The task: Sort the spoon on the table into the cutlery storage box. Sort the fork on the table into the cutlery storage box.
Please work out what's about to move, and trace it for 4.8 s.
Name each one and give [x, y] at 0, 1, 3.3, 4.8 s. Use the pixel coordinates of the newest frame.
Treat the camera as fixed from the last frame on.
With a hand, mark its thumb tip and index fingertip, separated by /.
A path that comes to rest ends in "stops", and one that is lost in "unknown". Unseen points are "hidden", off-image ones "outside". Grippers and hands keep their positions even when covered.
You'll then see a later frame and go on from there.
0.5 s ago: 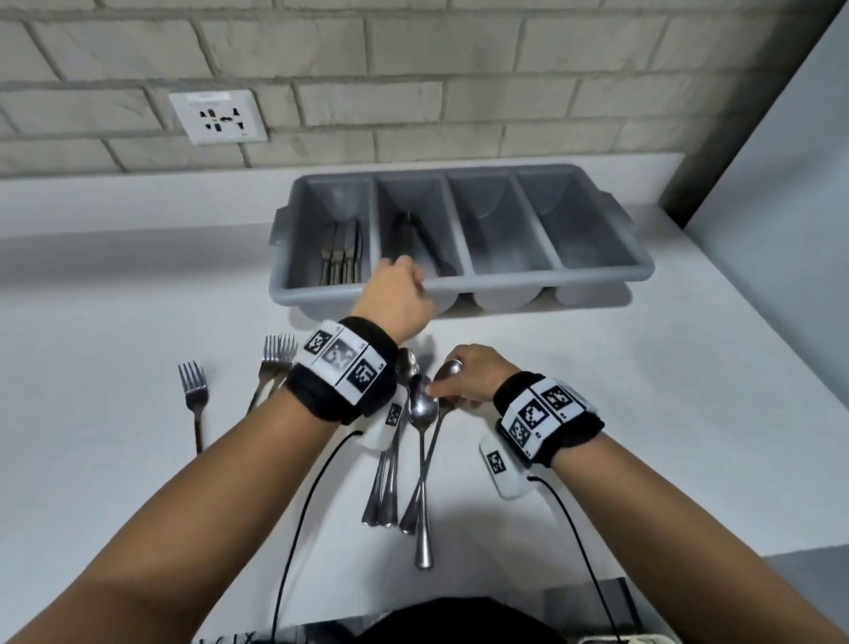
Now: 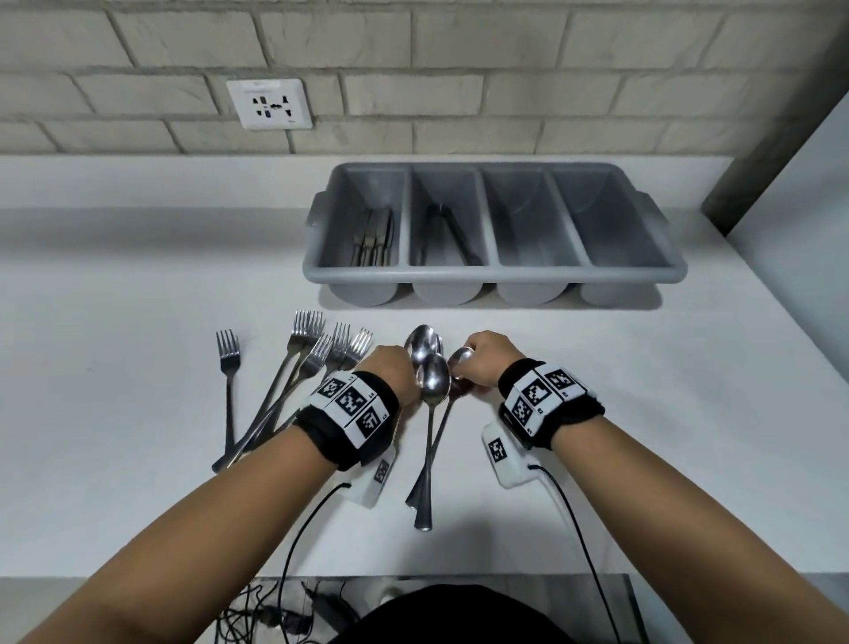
bunch of metal spoons: [428, 418] [436, 379] [512, 258] [505, 231]
bunch of metal forks: [284, 392] [284, 392] [284, 392] [346, 394]
left hand: [397, 396]/[388, 386] [436, 374]/[440, 369] [489, 248]/[502, 243] [338, 376]/[316, 371]
right hand: [447, 376]/[452, 367] [457, 331]/[461, 321] [495, 258]/[500, 261] [338, 352]/[345, 343]

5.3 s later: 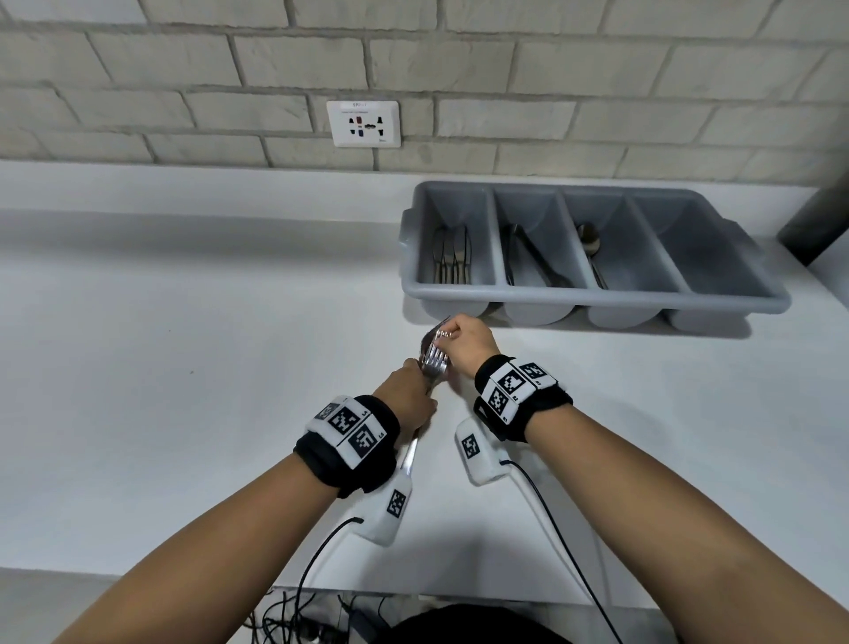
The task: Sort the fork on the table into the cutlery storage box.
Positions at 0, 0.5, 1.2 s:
bunch of metal forks: [423, 396] [441, 375] [560, 282]
left hand: [419, 403]/[403, 382] [442, 378]/[434, 382] [530, 318]/[535, 330]
right hand: [429, 345]/[430, 341] [439, 335]/[440, 335] [567, 255]/[558, 259]

